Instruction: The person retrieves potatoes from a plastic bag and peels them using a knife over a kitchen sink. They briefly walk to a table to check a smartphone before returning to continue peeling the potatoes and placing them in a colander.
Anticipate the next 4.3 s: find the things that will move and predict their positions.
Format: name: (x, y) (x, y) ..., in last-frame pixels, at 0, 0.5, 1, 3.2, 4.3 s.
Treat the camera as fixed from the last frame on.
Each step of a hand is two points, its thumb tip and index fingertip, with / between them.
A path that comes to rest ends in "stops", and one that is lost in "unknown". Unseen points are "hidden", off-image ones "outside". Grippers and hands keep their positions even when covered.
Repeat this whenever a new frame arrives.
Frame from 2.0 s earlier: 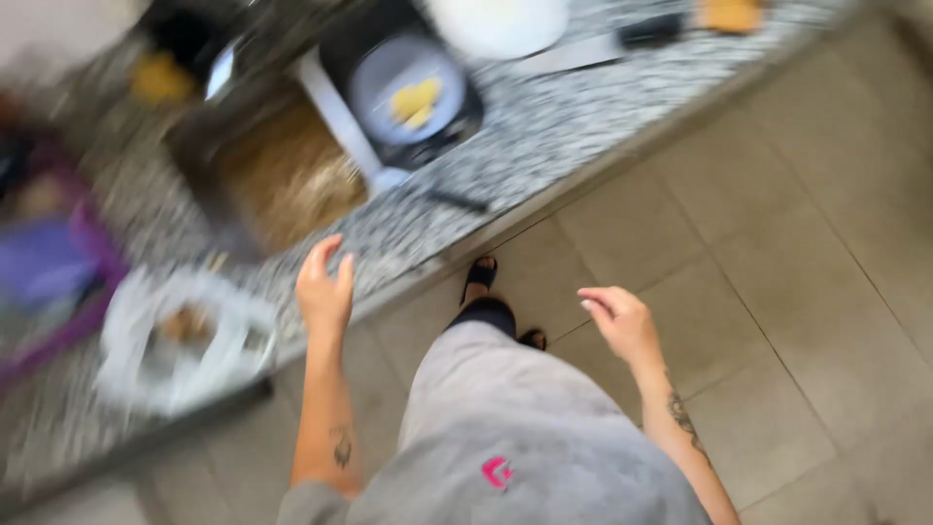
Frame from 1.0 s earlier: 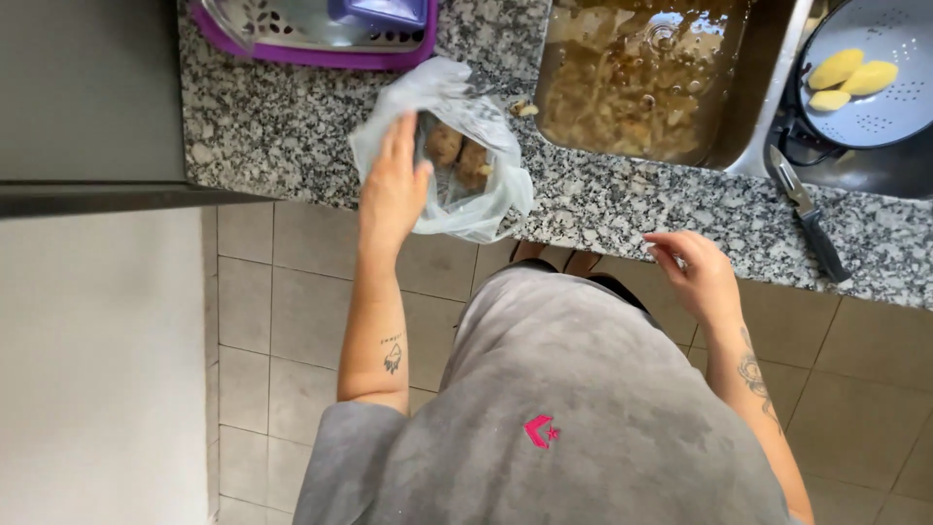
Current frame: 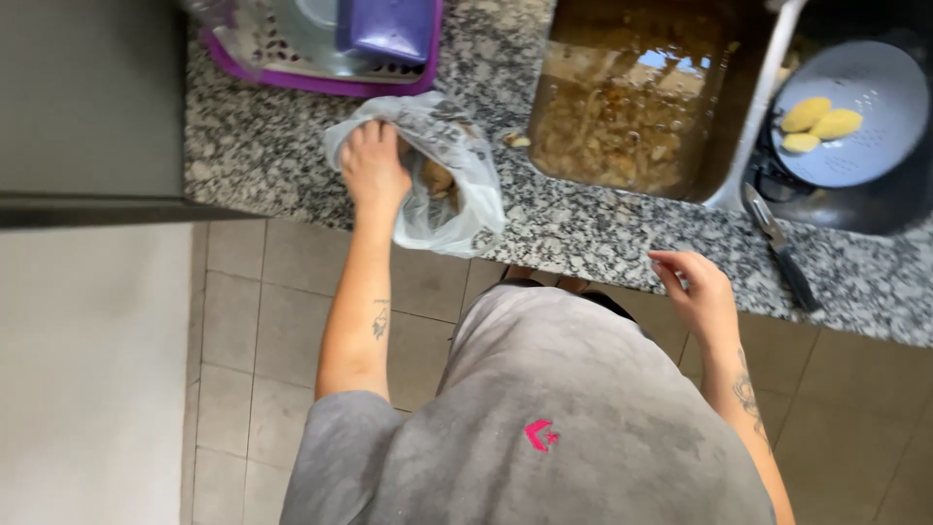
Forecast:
left hand: (392, 164)/(391, 140) (413, 175)/(394, 147) (433, 205)/(412, 165) unknown
right hand: (656, 267)/(651, 255) (657, 263)/(654, 253) (542, 168)/(520, 141) outside outside

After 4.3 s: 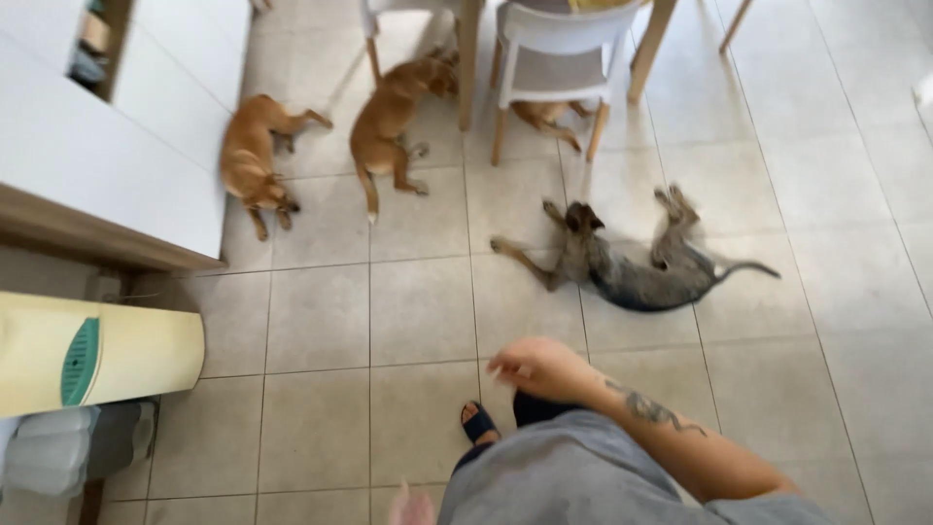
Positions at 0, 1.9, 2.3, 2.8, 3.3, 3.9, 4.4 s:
left hand: (402, 480)/(415, 490) outside outside (451, 64)/(450, 77) (450, 61)/(448, 73) (447, 66)/(446, 77) (446, 69)/(446, 80)
right hand: (500, 375)/(491, 372) outside outside outside outside stops

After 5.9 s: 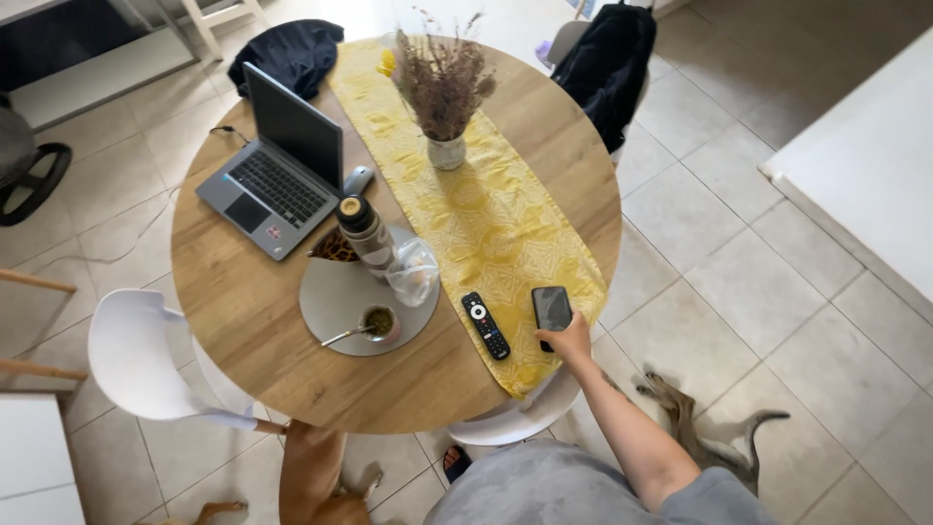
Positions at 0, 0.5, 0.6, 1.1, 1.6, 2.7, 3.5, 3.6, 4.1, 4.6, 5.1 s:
black smartphone: (553, 316) (543, 280) stops
right hand: (530, 331)/(571, 308) (557, 380)/(545, 344) (555, 402)/(539, 355) (543, 412)/(539, 368) (525, 413)/(537, 368) unknown

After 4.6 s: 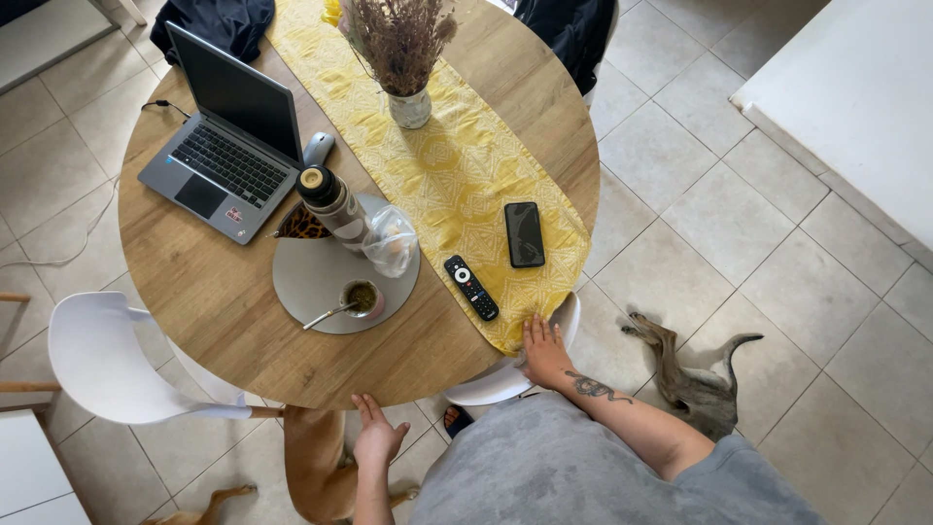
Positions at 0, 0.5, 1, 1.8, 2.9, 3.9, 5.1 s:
left hand: (406, 422)/(363, 396) (406, 422)/(363, 397) (406, 422)/(364, 396) (406, 422)/(364, 397) (413, 415)/(404, 413) outside outside
right hand: (520, 370)/(525, 322) (521, 370)/(525, 322) (519, 368)/(525, 322) (520, 370)/(526, 321) (530, 354)/(536, 323) outside outside

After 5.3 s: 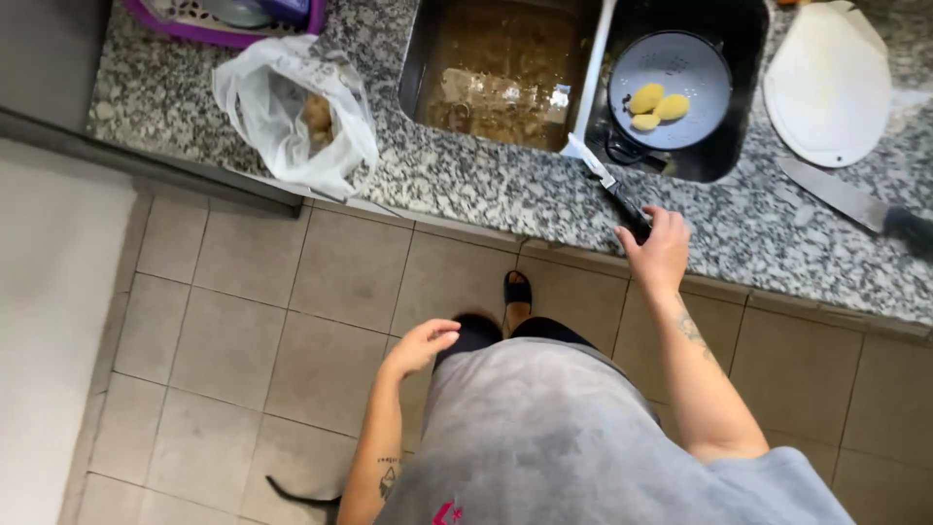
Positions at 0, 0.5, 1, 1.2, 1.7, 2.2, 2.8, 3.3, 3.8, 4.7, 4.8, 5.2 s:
small brown potato: hidden hidden (488, 75) (478, 46) (449, 47) (449, 45) (448, 20) (459, 41) (456, 32) stops
black-handled peeling knife: (609, 187) (613, 206) (648, 208) (592, 163) (492, 83) (544, 21) (513, 45) (542, 5) (557, 1) (539, 13) (475, 66) (551, 4)
left hand: (449, 335)/(455, 323) (486, 93)/(487, 82) (496, 74)/(489, 77) (475, 44)/(476, 43) (465, 76)/(459, 47) (461, 79)/(450, 55) (463, 36)/(458, 27) (460, 66)/(455, 34) (455, 60)/(448, 28) (454, 59)/(452, 47) (459, 59)/(455, 49) (463, 65)/(462, 46)
right hand: (622, 235)/(646, 214) (601, 235)/(613, 242) (607, 211)/(611, 202) (576, 177)/(578, 169) (496, 86)/(502, 62) (551, 40)/(553, 22) (516, 35)/(520, 14) (545, 24)/(542, 4) (556, 8)/(551, 3) (535, 26)/(530, 7) (513, 36)/(510, 30) (551, 5)/outside

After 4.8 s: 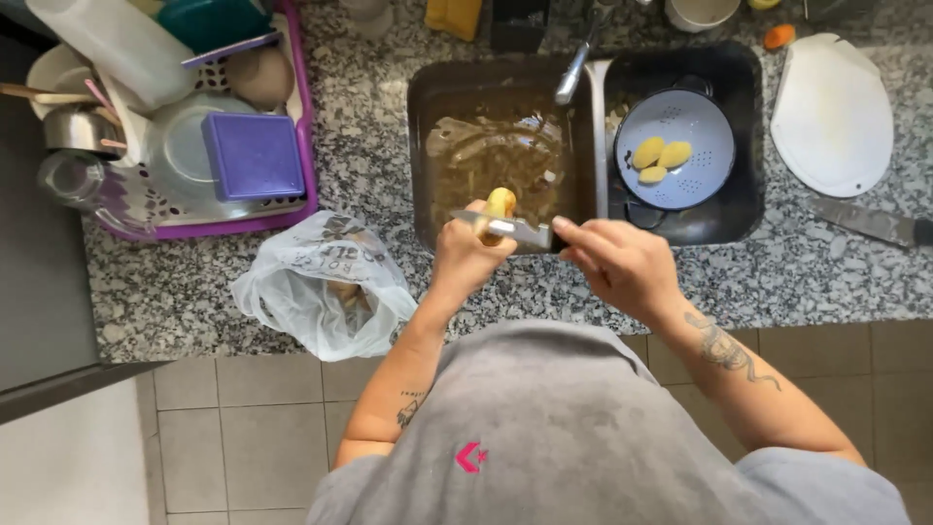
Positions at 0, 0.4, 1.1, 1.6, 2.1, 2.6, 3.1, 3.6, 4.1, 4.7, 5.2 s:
black-handled peeling knife: (528, 233) (594, 159) (579, 171) (572, 171) (539, 202) (532, 225) (553, 199) (526, 233) (563, 170) (548, 192) (537, 215)
left hand: (516, 238)/(505, 225) (518, 240)/(508, 216) (524, 236)/(507, 215) (525, 237)/(507, 216) (525, 235)/(506, 208) (530, 239)/(509, 206) (533, 240)/(496, 190) (523, 239)/(499, 204) (512, 243)/(494, 208) (514, 241)/(496, 204) (522, 228)/(505, 207)
right hand: (581, 226)/(574, 218) (613, 189)/(605, 181) (598, 210)/(598, 208) (599, 202)/(595, 187) (586, 214)/(578, 198) (578, 228)/(568, 213) (574, 222)/(574, 202) (574, 240)/(561, 223) (592, 204)/(581, 186) (587, 218)/(580, 208) (574, 234)/(569, 211)

